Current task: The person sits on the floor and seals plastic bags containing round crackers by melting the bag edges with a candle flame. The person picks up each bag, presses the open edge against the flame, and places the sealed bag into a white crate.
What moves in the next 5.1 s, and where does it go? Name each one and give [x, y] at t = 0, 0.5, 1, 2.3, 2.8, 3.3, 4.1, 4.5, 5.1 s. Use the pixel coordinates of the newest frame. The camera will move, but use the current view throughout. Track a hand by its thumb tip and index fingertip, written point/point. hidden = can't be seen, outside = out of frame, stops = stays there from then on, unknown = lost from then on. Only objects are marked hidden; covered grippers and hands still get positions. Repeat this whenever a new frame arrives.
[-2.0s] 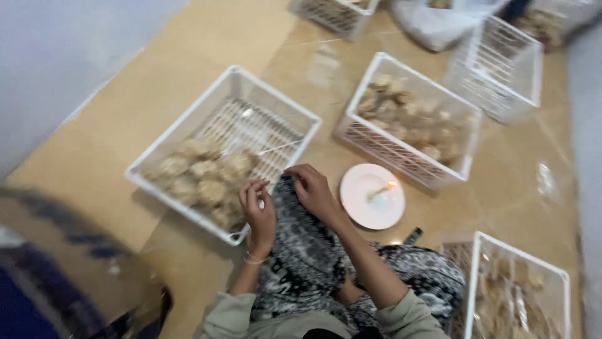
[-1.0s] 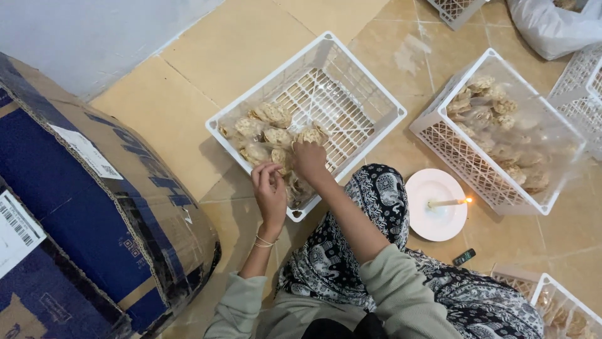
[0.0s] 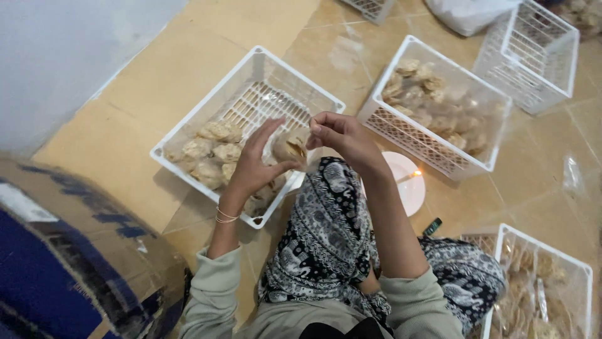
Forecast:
clear plastic bag of round crackers: [292, 148] [439, 198] [462, 220] [404, 218] [396, 224] [417, 214] [419, 215] [413, 217] [395, 225]
left hand: [303, 169]/[286, 118] [423, 164]/[425, 162] [448, 190]/[448, 189] [405, 204]/[402, 204] [398, 208]/[396, 210] [406, 198]/[405, 201] [406, 197]/[402, 199] [406, 198]/[403, 200] [394, 204]/[391, 208]
right hand: [312, 127]/[307, 130] [479, 188]/[475, 163] [467, 211]/[478, 200] [395, 211]/[398, 209] [384, 216]/[387, 214] [422, 209]/[419, 205] [435, 210]/[429, 210] [410, 212]/[412, 203] [377, 215]/[380, 212]

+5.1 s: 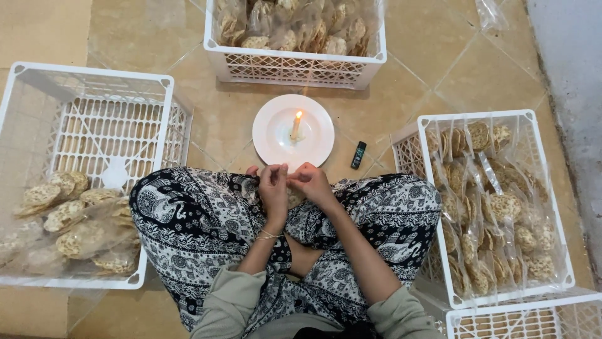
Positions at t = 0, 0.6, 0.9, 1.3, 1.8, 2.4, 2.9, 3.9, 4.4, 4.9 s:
clear plastic bag of round crackers: [294, 193] [293, 195] [291, 194] [287, 182] [285, 181] [285, 179] [283, 178] [295, 176] [304, 178] [298, 185]
left hand: [287, 166]/[289, 172] [285, 167]/[287, 174] [280, 164]/[282, 170] [264, 155]/[269, 159] [261, 156]/[270, 159] [260, 157]/[271, 164] [258, 159]/[269, 165] [269, 155]/[276, 156] [291, 156]/[298, 163] [290, 158]/[296, 165]
right hand: [283, 183]/[286, 178] [281, 189]/[287, 190] [285, 185]/[287, 179] [304, 166]/[305, 164] [306, 171]/[307, 170] [313, 169]/[314, 169] [299, 180]/[300, 164] [321, 159]/[321, 165] [329, 154]/[329, 157] [316, 161]/[315, 152]

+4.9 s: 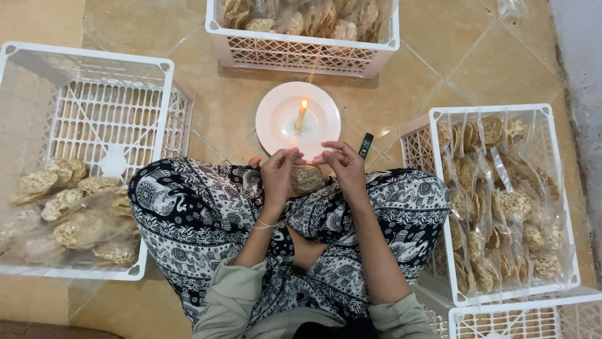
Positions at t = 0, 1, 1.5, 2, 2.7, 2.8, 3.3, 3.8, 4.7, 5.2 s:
left hand: [298, 149]/[304, 156] [291, 148]/[294, 155] [289, 150]/[292, 146] [294, 159]/[292, 151] [294, 161]/[290, 161] [293, 161]/[290, 160] [305, 163]/[305, 161] [300, 160]/[300, 164] [306, 160]/[301, 165] [303, 161]/[302, 169]
right hand: [325, 152]/[324, 142] [334, 150]/[332, 140] [324, 158]/[328, 141] [327, 155]/[324, 148] [311, 161]/[311, 160] [312, 161]/[312, 161] [314, 163]/[312, 158] [320, 156]/[311, 154] [311, 163]/[308, 158] [319, 158]/[313, 155]

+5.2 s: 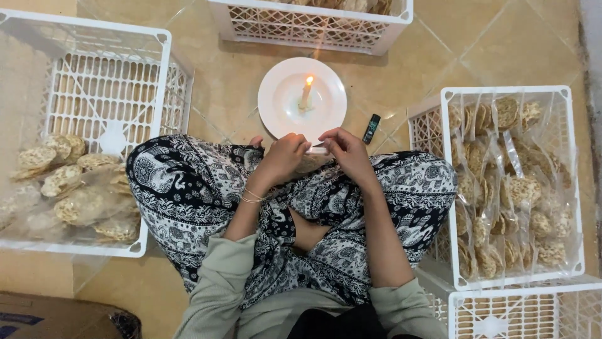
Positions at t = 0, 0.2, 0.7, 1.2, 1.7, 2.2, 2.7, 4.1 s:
clear plastic bag of round crackers: [311, 162] [308, 162] [306, 163] [306, 160] [306, 161] [307, 160] [306, 162] [300, 169]
left hand: [308, 143]/[307, 152] [304, 142]/[305, 152] [309, 143]/[305, 145] [303, 147]/[305, 145] [302, 148]/[304, 146] [308, 149]/[306, 139] [305, 149]/[308, 146] [305, 151]/[307, 150]
right hand: [326, 141]/[319, 138] [317, 152]/[319, 141] [314, 152]/[313, 151] [309, 150]/[310, 141] [312, 145]/[311, 140] [318, 145]/[320, 129] [317, 145]/[319, 139] [317, 156]/[313, 150]

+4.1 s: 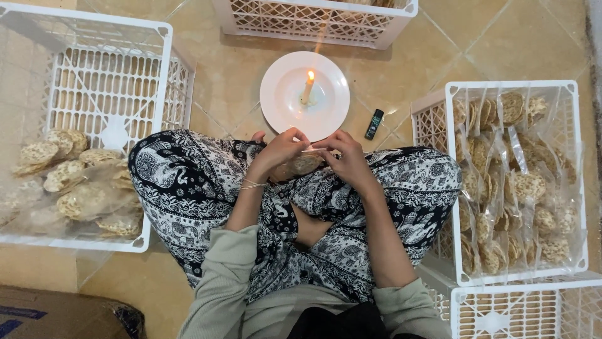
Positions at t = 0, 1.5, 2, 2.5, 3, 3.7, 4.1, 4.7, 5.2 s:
clear plastic bag of round crackers: [301, 165] [312, 154] [316, 149] [318, 149] [318, 148] [315, 147] [311, 146] [301, 137] [297, 130]
left hand: [306, 146]/[308, 146] [311, 135]/[314, 132] [309, 124]/[307, 124] [305, 121]/[307, 127] [302, 122]/[302, 129] [306, 122]/[308, 127] [303, 119]/[304, 123] [285, 109]/[287, 110] [281, 100]/[283, 103]
right hand: [318, 152]/[314, 146] [323, 134]/[318, 134] [335, 124]/[331, 124] [341, 126]/[335, 125] [340, 121]/[336, 119] [344, 121]/[337, 117] [335, 124]/[330, 122] [321, 109]/[315, 109] [312, 105]/[310, 105]

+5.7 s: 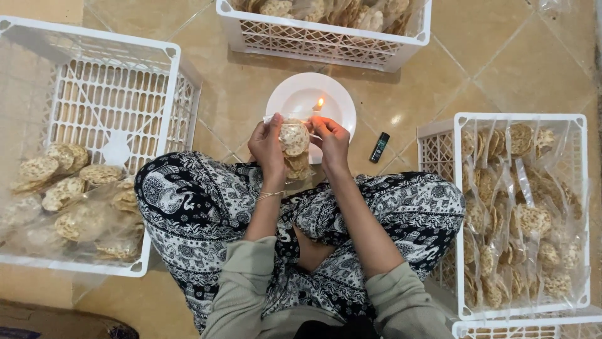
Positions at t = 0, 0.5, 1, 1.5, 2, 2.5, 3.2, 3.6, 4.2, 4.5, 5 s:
clear plastic bag of round crackers: [295, 145] [294, 140] [295, 138] [297, 138] [299, 137] [297, 137] [302, 136] [307, 136] [314, 135] [313, 135] [306, 133]
left hand: [279, 115]/[281, 120] [278, 109]/[281, 117] [281, 106]/[283, 115] [283, 106]/[284, 114] [283, 106]/[286, 117] [282, 104]/[286, 114] [287, 103]/[290, 116] [291, 105]/[294, 115] [302, 101]/[304, 116] [301, 100]/[303, 115] [292, 101]/[293, 114]
right hand: [311, 118]/[309, 118] [312, 112]/[309, 113] [312, 110]/[310, 112] [314, 110]/[311, 112] [317, 110]/[315, 112] [314, 109]/[313, 111] [323, 112]/[320, 113] [328, 112]/[324, 112] [337, 111]/[333, 112] [337, 110]/[332, 111] [328, 108]/[324, 109]

